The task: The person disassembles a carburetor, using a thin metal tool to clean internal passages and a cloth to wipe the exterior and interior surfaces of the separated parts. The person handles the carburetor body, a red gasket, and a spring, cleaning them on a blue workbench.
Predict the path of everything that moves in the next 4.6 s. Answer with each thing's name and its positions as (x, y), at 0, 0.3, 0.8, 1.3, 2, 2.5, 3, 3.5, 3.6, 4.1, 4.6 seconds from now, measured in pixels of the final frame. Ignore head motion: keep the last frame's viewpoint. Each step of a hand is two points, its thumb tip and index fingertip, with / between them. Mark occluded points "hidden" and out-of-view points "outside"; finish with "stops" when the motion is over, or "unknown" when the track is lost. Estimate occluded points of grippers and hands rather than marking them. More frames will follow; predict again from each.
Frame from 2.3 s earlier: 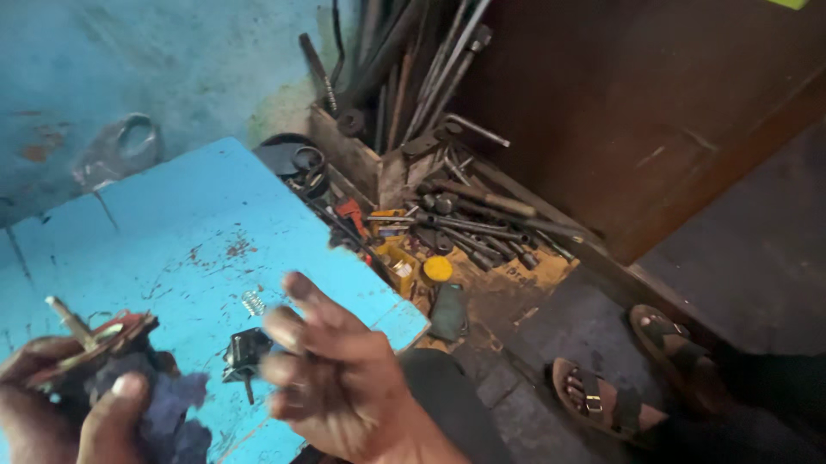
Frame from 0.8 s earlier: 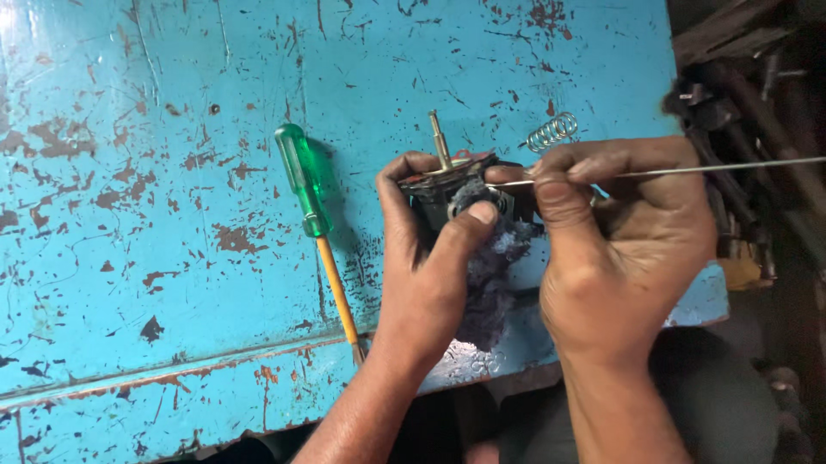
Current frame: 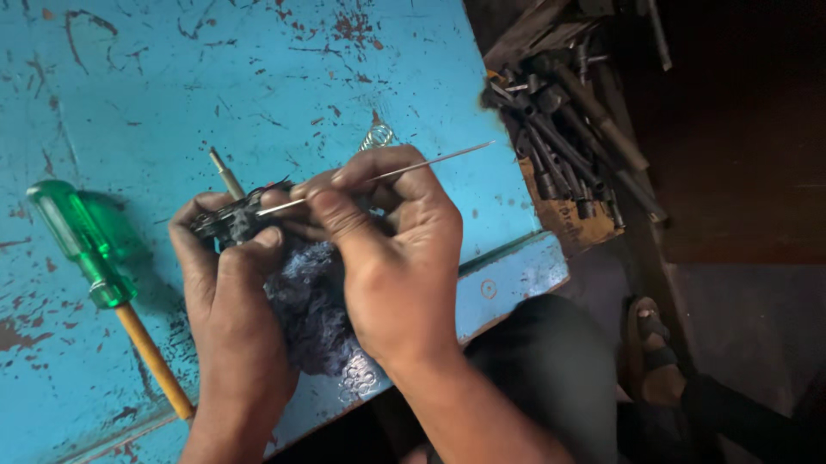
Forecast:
dark metal carburetor body: (248, 229) (256, 227) (271, 229) (270, 223) (291, 232) (287, 237) (282, 236) (291, 240) (299, 244) (309, 248) (346, 275)
red diaphragm gasket with metal stem: (243, 205) (248, 202) (257, 192) (257, 188) (276, 190) (269, 192) (266, 184) (279, 194) (294, 199) (315, 206) (391, 281)
thin metal rod tool: (374, 178) (383, 182) (442, 156) (429, 160) (469, 163) (467, 161) (471, 159) (475, 160) (496, 160) (416, 208) (384, 152)
blue-grey cloth rag: (310, 303) (322, 302) (330, 300) (326, 306) (340, 310) (347, 315) stops
left hand: (263, 244)/(231, 201) (278, 242)/(234, 199) (311, 256)/(249, 189) (297, 266)/(263, 185) (353, 254)/(265, 188) (376, 264)/(257, 190) (360, 250)/(260, 175) (356, 253)/(269, 177) (352, 269)/(281, 178) (337, 282)/(268, 193) (344, 320)/(346, 205)
right hand: (321, 193)/(345, 185) (309, 198)/(337, 188) (393, 174)/(404, 159) (375, 172)/(393, 158) (415, 163)/(439, 152) (417, 162)/(434, 157) (416, 167)/(432, 161) (435, 155)/(446, 131) (467, 169)/(480, 106) (416, 234)/(425, 210) (486, 127)/(328, 207)

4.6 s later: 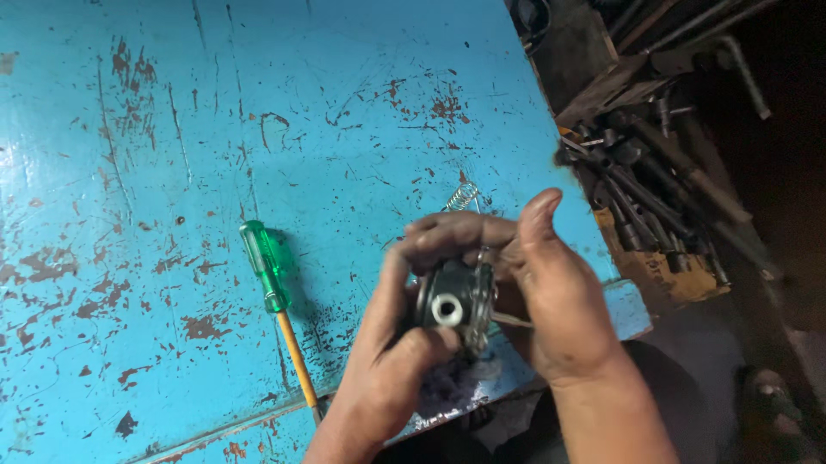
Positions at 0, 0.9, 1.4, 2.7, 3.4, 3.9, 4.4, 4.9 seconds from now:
dark metal carburetor body: (448, 303) (456, 253) (389, 202) (367, 270) (481, 173) (363, 225) (390, 222) (321, 269)
red diaphragm gasket with metal stem: (483, 309) (485, 275) (412, 225) (377, 298) (499, 209) (389, 266) (409, 258) (327, 298)
blue-grey cloth rag: (454, 374) (454, 374) (454, 374) (361, 378) (355, 312) stops
left hand: (445, 338)/(444, 249) (461, 295)/(427, 227) (408, 253)/(354, 182) (322, 257)/(365, 226) (337, 226)/(330, 237) (310, 174)/(360, 135) (349, 212)/(391, 138) (242, 229)/(341, 221)
right hand: (560, 194)/(436, 250) (607, 180)/(456, 215) (442, 245)/(435, 268) (423, 343)/(426, 389) (544, 255)/(533, 321) (382, 330)/(366, 299) (394, 266)/(407, 262) (341, 344)/(350, 363)

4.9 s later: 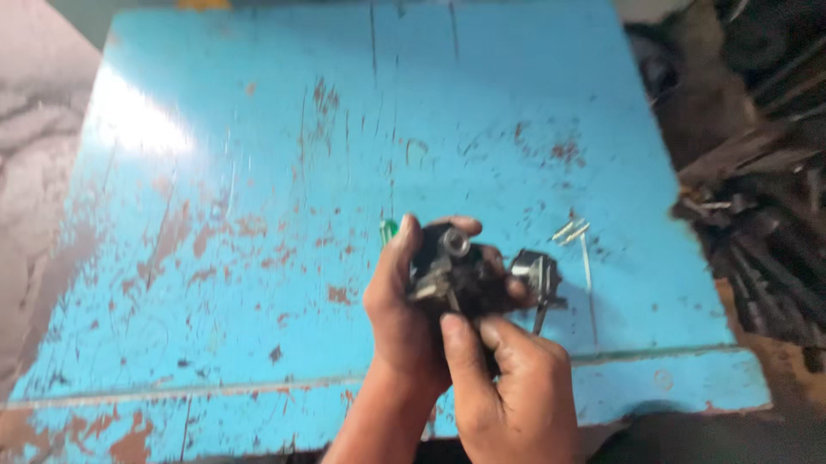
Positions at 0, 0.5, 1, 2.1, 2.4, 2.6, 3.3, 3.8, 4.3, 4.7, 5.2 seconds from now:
dark metal carburetor body: (449, 262) (442, 266) (459, 286) (471, 263) (462, 277) (465, 285) (538, 281) (553, 299) (547, 297) (543, 296) (511, 280)
red diaphragm gasket with metal stem: (449, 287) (449, 294) (468, 315) (489, 295) (476, 313) (477, 325) (569, 266) (579, 281) (572, 274) (563, 274) (523, 254)
left hand: (400, 225)/(468, 228) (396, 225)/(464, 236) (428, 238)/(494, 251) (437, 223)/(486, 224) (418, 237)/(480, 229) (423, 239)/(487, 233) (550, 277)/(545, 268) (549, 306)/(536, 283) (537, 300)/(530, 279) (523, 296)/(552, 269) (499, 264)/(503, 247)
right hand: (454, 328)/(457, 349) (464, 345)/(457, 381) (478, 361)/(469, 382) (541, 339)/(531, 377) (511, 368)/(487, 380) (506, 378)/(511, 413) (630, 223)/(589, 241) (637, 222)/(586, 248) (623, 221)/(579, 247) (611, 221)/(574, 253) (684, 209)/(640, 222)

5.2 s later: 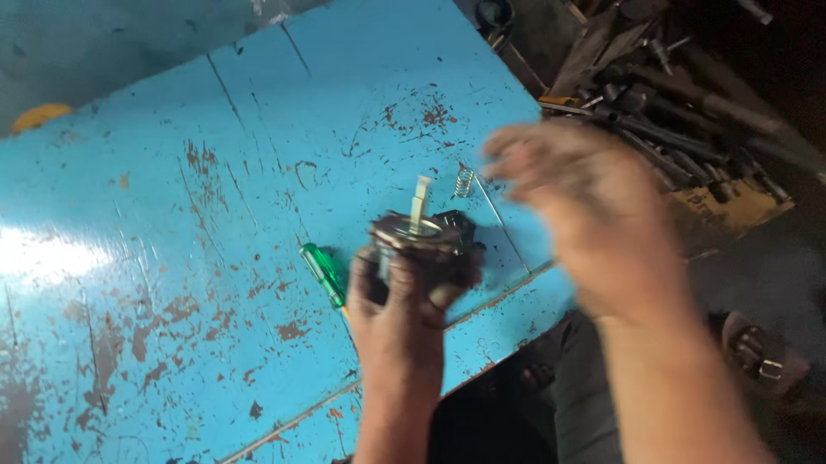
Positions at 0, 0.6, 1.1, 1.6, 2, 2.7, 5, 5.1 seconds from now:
dark metal carburetor body: (416, 260) (365, 259) (379, 264) (360, 245) (358, 235) (381, 239) hidden hidden
red diaphragm gasket with metal stem: (416, 232) (360, 230) (367, 231) (347, 216) (345, 208) (376, 208) hidden hidden
thin metal rod tool: (502, 223) (504, 220) (510, 194) (523, 139) (477, 188) (527, 170) hidden (510, 170)
left hand: (394, 254)/(399, 232) (393, 280)/(336, 227) (336, 273)/(354, 224) (302, 250)/(342, 215) (310, 244)/(338, 205) (403, 245)/(327, 195) unknown
right hand: (504, 145)/(484, 167) (525, 239)/(533, 234) (531, 196)/(532, 180) (512, 136)/(510, 128) (487, 174)/(490, 166) (445, 193)/(446, 185) unknown

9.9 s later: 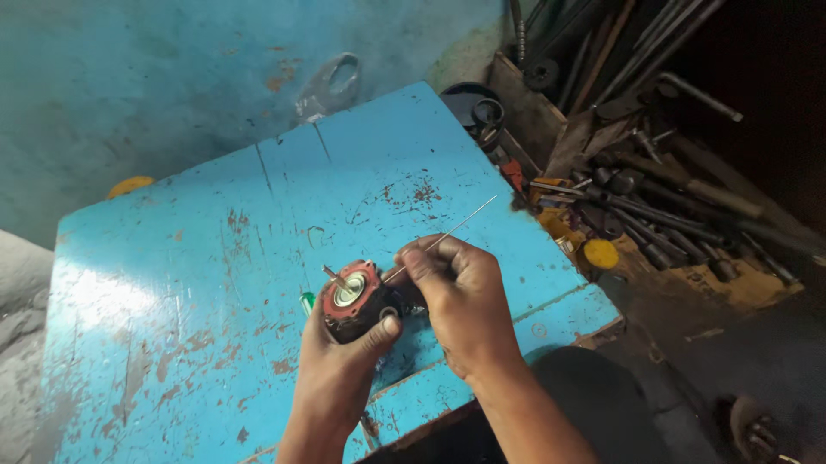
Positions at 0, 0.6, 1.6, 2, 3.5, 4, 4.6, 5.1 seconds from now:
dark metal carburetor body: (363, 312) (349, 313) (351, 309) (354, 318) (370, 343) (378, 341) (373, 342) (358, 349)
red diaphragm gasket with metal stem: (350, 289) (343, 294) (345, 290) (340, 300) (377, 332) (422, 289) (440, 275) (433, 287)
thin metal rod tool: (440, 238) (444, 255) (435, 263) (423, 282) (401, 264) (446, 238) (445, 230) (455, 226)
left hand: (395, 318)/(368, 274) (362, 297)/(344, 271) (355, 287)/(352, 274) (291, 300)/(346, 280) (302, 292)/(392, 298) (297, 302)/(398, 284) (277, 307)/(395, 283) (241, 343)/(335, 237)
right hand: (410, 251)/(399, 260) (397, 273)/(395, 272) (388, 278)/(381, 278) (378, 295)/(374, 296) (379, 308)/(376, 309) (444, 256)/(429, 272) (451, 265)/(453, 273) (451, 254)/(424, 270)

